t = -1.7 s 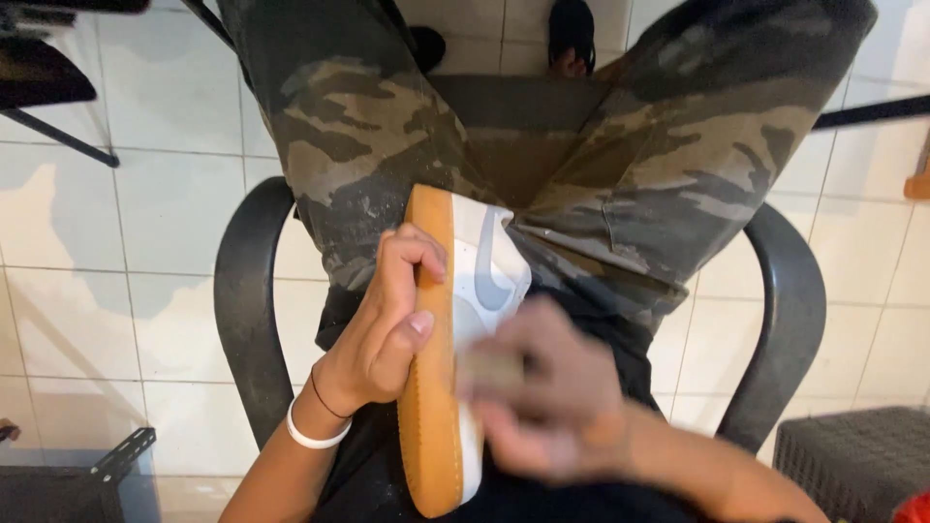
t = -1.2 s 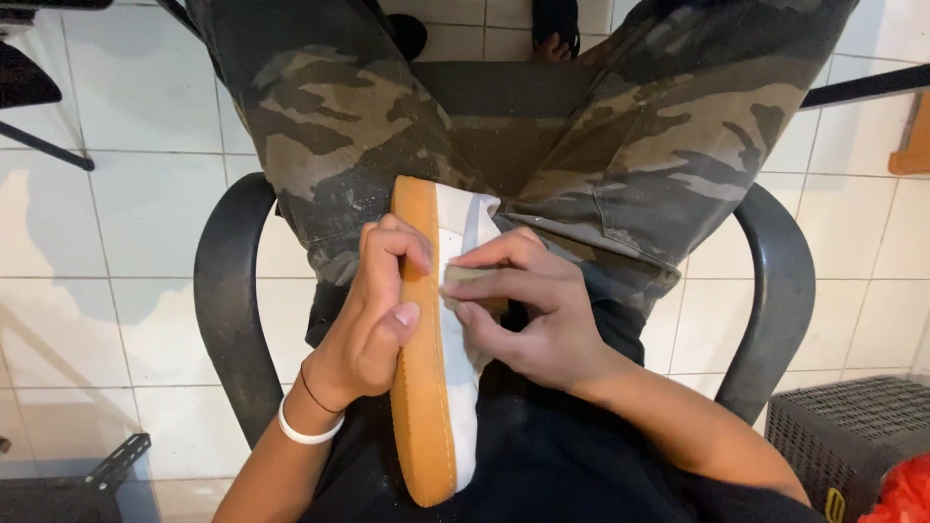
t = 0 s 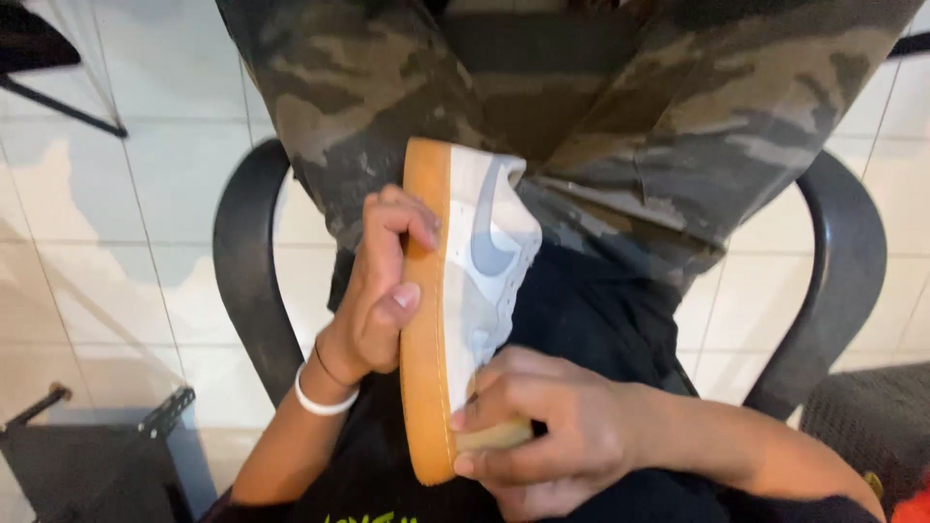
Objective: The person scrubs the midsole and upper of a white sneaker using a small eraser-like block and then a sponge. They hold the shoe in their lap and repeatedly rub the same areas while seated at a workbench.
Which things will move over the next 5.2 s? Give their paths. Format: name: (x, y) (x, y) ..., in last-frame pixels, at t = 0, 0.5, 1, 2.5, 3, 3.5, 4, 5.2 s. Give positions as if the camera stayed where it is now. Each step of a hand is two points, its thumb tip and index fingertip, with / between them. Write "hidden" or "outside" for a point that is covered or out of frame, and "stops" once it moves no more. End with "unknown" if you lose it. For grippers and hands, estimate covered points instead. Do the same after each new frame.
white sneaker with gum sole: (458, 302) (459, 314) (447, 309) (438, 320) (441, 311) (432, 322) (425, 335) (423, 320)
small tan eraser block: (491, 433) (470, 386) (482, 392) (481, 321) (480, 424) (484, 248) hidden hidden
left hand: (412, 292)/(425, 252) (413, 291)/(425, 253) (403, 288)/(422, 253) (400, 293)/(417, 258) (391, 291)/(415, 260) (393, 298)/(415, 262) (388, 300)/(400, 258) (383, 293)/(399, 254)
right hand: (486, 475)/(484, 442) (496, 394)/(467, 361) (473, 370)/(483, 355) (456, 307)/(472, 318) (465, 377)/(463, 383) (457, 259)/(476, 285) (443, 275)/(460, 295) (442, 275)/(470, 303)

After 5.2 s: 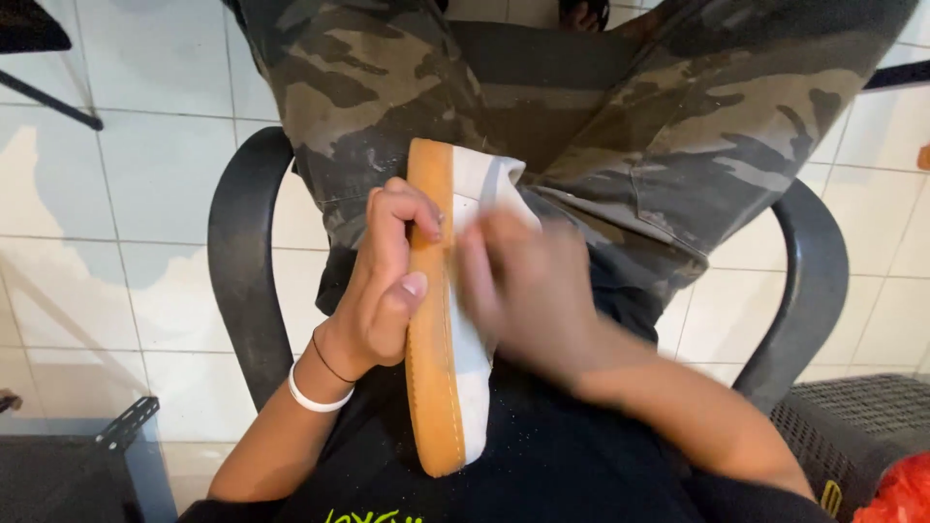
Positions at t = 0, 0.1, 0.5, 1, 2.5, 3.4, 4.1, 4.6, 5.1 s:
white sneaker with gum sole: (450, 302) (444, 310) (447, 311) (479, 308) (543, 357) hidden hidden hidden hidden
small tan eraser block: hidden hidden hidden (474, 423) (591, 321) hidden hidden hidden hidden
left hand: (416, 272)/(425, 238) (412, 275)/(423, 242) (405, 277)/(424, 240) (426, 281)/(436, 245) (511, 479)/(507, 364) unknown
right hand: (462, 262)/(488, 290) (459, 248)/(468, 262) (463, 297)/(467, 308) (474, 370)/(467, 376) (611, 374)/(562, 220) unknown

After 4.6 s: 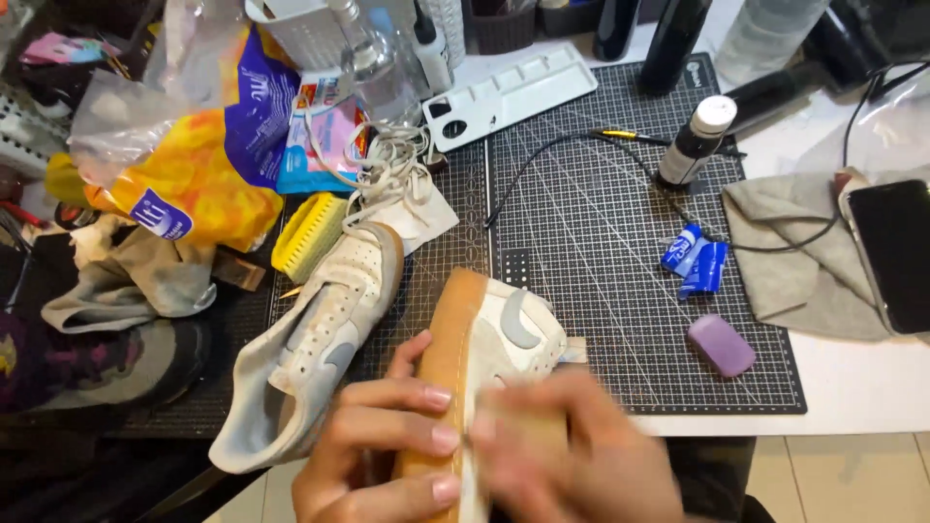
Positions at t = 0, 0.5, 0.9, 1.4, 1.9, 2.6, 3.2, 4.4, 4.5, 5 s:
white sneaker with gum sole: (477, 378) (458, 435) (447, 414) (444, 413) (441, 344) (456, 326) (416, 345) (446, 365) (446, 361) (466, 396)
small tan eraser block: (526, 433) (519, 359) (513, 473) (525, 331) (546, 323) (534, 341) (519, 303) (517, 408) (531, 334) (509, 416)
left hand: (462, 490)/(449, 484) outside/(451, 456) (405, 479)/(438, 400) (422, 405)/(450, 347) (414, 323)/(442, 283) (422, 319)/(443, 284) (390, 335)/(421, 298) (396, 383)/(433, 328) (412, 376)/(441, 321) (423, 456)/(444, 374)
right hand: (491, 446)/(494, 386) (498, 388)/(477, 362) (482, 496)/(466, 450) (489, 372)/(474, 326) (518, 370)/(504, 322) (503, 384)/(497, 332) (482, 378)/(476, 323) (494, 469)/(482, 409) (506, 396)/(495, 342) (504, 419)/(484, 378)

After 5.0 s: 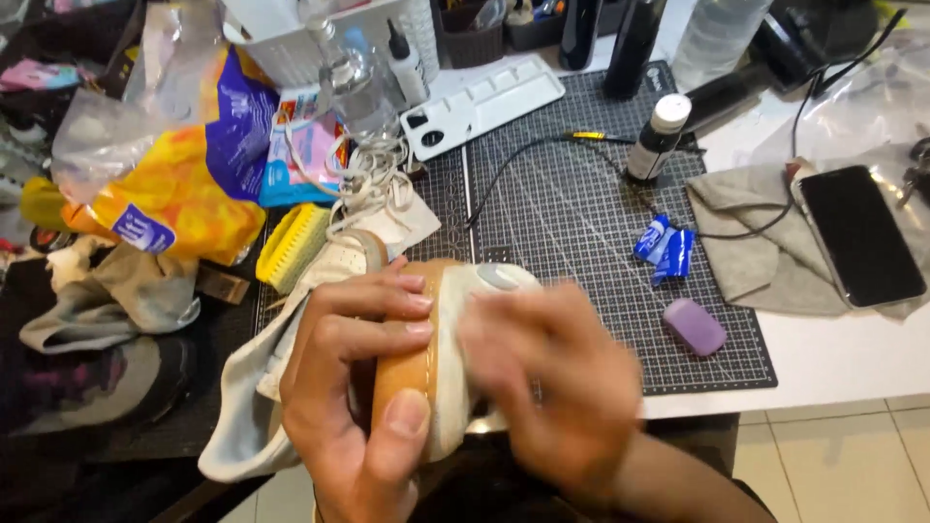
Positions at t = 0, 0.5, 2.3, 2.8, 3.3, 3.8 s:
white sneaker with gum sole: (443, 353) (467, 368) hidden hidden hidden (330, 426)
small tan eraser block: (492, 393) (487, 443) (433, 460) (459, 427) (480, 399) (585, 399)
left hand: (404, 402)/(424, 340) (421, 476)/(422, 470) unknown
right hand: (482, 381)/(463, 348) (470, 428)/(459, 388) (418, 482)/(396, 449) (463, 438)/(432, 425) (471, 438)/(456, 410) (585, 432)/(584, 362)

